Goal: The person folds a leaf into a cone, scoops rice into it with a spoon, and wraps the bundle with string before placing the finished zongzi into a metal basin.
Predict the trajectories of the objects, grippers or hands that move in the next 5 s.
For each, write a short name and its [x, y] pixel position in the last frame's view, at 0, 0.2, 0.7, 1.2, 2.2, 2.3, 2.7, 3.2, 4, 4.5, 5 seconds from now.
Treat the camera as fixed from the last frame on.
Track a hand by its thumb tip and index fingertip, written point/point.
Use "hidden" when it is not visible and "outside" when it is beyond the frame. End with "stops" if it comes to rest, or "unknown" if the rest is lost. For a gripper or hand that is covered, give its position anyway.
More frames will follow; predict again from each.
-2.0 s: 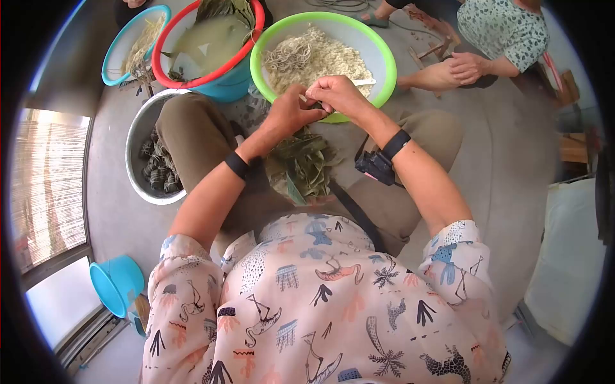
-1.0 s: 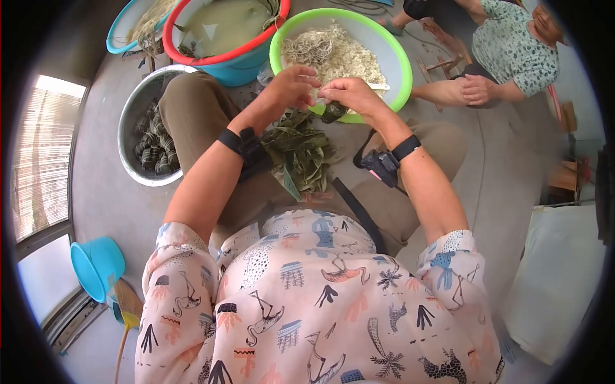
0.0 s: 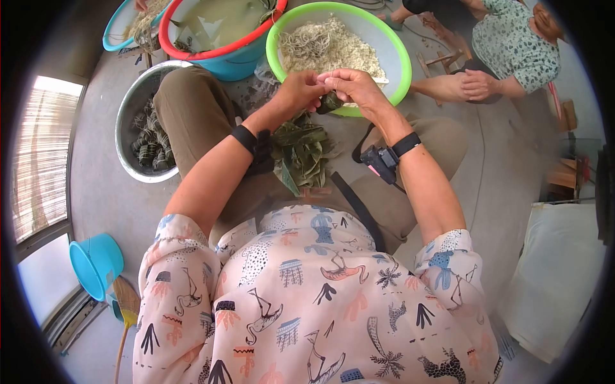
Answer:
left hand: [328, 88]/[325, 89] [329, 88]/[325, 89] [315, 91]/[312, 91] [304, 96]/[302, 97] [321, 87]/[317, 87] [319, 83]/[316, 82] [314, 66]/[309, 66] [315, 81]/[312, 87] [326, 87]/[320, 80] [326, 90]/[325, 84] [323, 92]/[321, 98]
right hand: [329, 83]/[322, 82] [330, 82]/[322, 81] [329, 82]/[323, 84] [331, 86]/[327, 90] [318, 92]/[323, 90] [318, 91]/[321, 91] [322, 90]/[321, 93] [325, 86]/[324, 90] [327, 81]/[325, 87] [332, 77]/[328, 83] [335, 78]/[340, 74]

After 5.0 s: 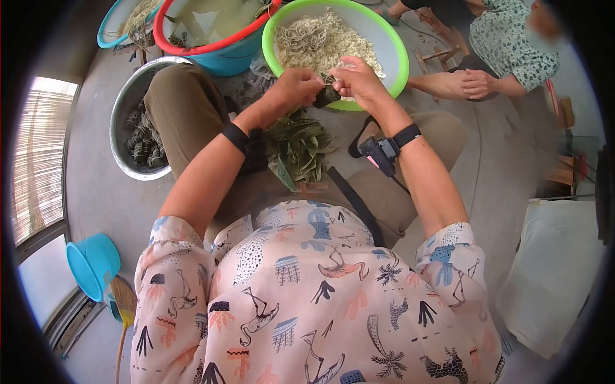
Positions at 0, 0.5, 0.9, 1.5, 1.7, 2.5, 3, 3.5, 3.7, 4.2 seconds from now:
leaf-wrapped zongzi tied with string: [327, 95] [325, 96] [325, 96] [339, 88] [338, 73] [341, 62] [325, 47] [136, 47] hidden hidden
left hand: [321, 85]/[318, 91] [318, 79]/[317, 85] [317, 80]/[315, 85] [323, 96]/[338, 76] [330, 83]/[335, 58] [337, 70]/[337, 55] [326, 51]/[323, 40] [129, 46]/[120, 37] [143, 48]/[135, 40] [265, 10]/[262, 4]
right hand: [333, 71]/[337, 67] [326, 84]/[328, 81] [330, 84]/[333, 82] [346, 76]/[345, 79] [352, 67]/[348, 68] [350, 67]/[347, 57] [366, 50]/[354, 44] [365, 52]/[353, 51] [363, 52]/[351, 52] [355, 55]/[346, 53]

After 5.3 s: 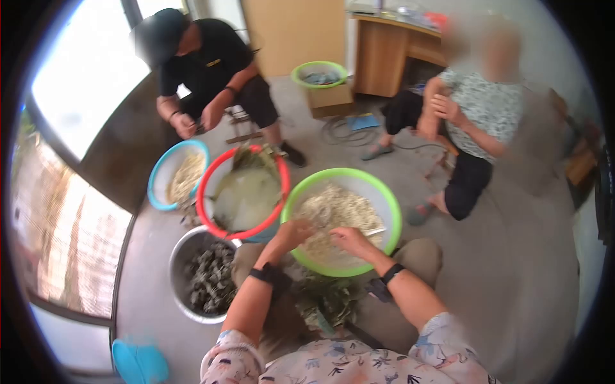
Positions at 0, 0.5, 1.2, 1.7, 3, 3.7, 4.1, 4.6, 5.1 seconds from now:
left hand: [312, 233]/[310, 227] [318, 238]/[317, 230] [318, 238]/[316, 230] [319, 239]/[317, 231] [318, 233]/[317, 220] [248, 178]/[241, 165] [270, 188]/[268, 186] [280, 197]/[280, 199] [285, 197]/[285, 194]
right hand: [332, 240]/[330, 232] [334, 245]/[331, 238] [330, 246]/[328, 240] [332, 247]/[329, 242] [330, 248]/[327, 242] [326, 248]/[322, 242] [326, 247]/[324, 241] [327, 251]/[326, 244] [325, 253]/[323, 247]

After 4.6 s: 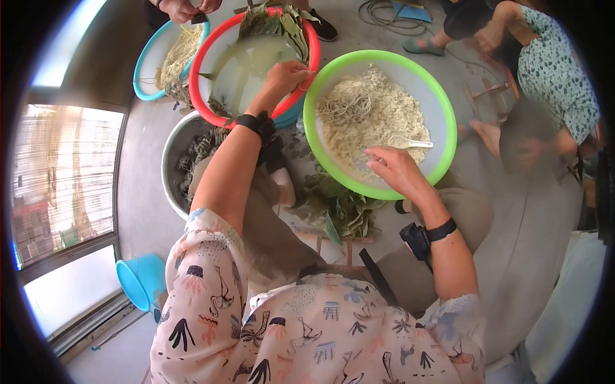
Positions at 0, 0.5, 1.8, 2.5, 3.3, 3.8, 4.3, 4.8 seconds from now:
large green bamboo leaves: hidden hidden [291, 86] [265, 72] [294, 94] [291, 94] [263, 94] [278, 92]
left hand: [307, 72]/[306, 74] [316, 73]/[317, 70] [283, 81]/[280, 80] [240, 45]/[240, 42] [304, 114]/[299, 92] [284, 97]/[288, 95] [225, 80]/[231, 78] [252, 85]/[259, 80]
right hand: [372, 166]/[370, 153] [368, 167]/[365, 155] [361, 161]/[359, 150] [358, 160]/[355, 150] [356, 154]/[355, 148] [308, 88]/[308, 92] [310, 93]/[309, 95] [297, 102]/[298, 86]

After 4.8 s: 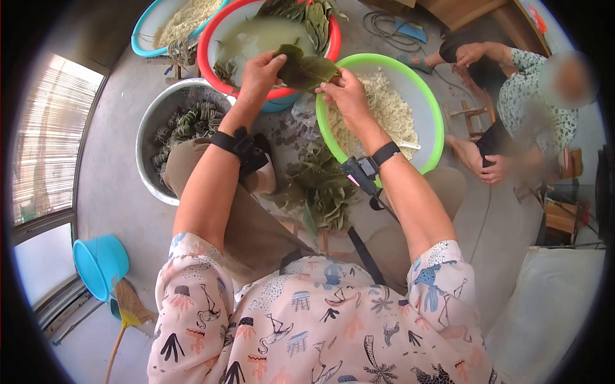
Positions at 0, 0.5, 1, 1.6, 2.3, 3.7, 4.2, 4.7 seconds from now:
large green bamboo leaves: [306, 70] [307, 72] [307, 73] [311, 74] [324, 76] [350, 134] [353, 138] [376, 142]
dark green bamboo leaf: hidden hidden hidden hidden hidden hidden [303, 88] [299, 68]
left hand: [284, 56]/[289, 54] [311, 78]/[304, 68] [300, 66]/[307, 75] [234, 27]/[242, 28] outside [302, 101]/[298, 104] [297, 98]/[295, 101] [260, 62]/[262, 65]
right hand: [323, 83]/[324, 70] [317, 77]/[316, 66] [312, 81]/[319, 66] [329, 81]/[332, 73] [367, 92]/[372, 80] [378, 153]/[367, 137] [381, 154]/[374, 141] [400, 159]/[391, 146]

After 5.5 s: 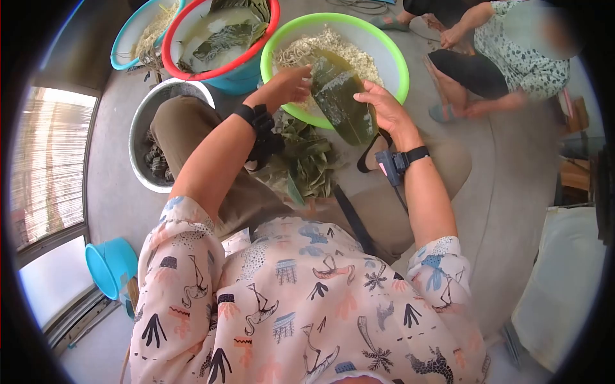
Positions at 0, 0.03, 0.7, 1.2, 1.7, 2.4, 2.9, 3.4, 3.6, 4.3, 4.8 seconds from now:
large green bamboo leaves: [342, 99] [342, 98] [334, 80] [333, 77] [327, 83] [352, 65] [347, 57] [342, 61] [338, 55] [308, 63] [320, 78]
olive green bamboo leaf: hidden hidden hidden [300, 31] [283, 41] [226, 30] [221, 59] [184, 71] stops
left hand: [311, 70]/[310, 75] [311, 69]/[310, 75] [299, 39]/[314, 39] [310, 30]/[327, 34] [296, 30]/[315, 34] [205, 13]/[216, 11] [198, 48]/[200, 27] [230, 9]/[234, 2] [310, 69]/[328, 33] [300, 59]/[307, 52] [308, 67]/[313, 63]
right hand: [356, 97]/[345, 84] [357, 97]/[346, 83] [357, 84]/[352, 73] [348, 40]/[350, 31] [337, 40]/[339, 35] [393, 31]/[391, 17] [386, 19]/[387, 8] [392, 14]/[389, 1] [396, 6]/outside [329, 74]/[324, 69] [336, 85]/[333, 85]

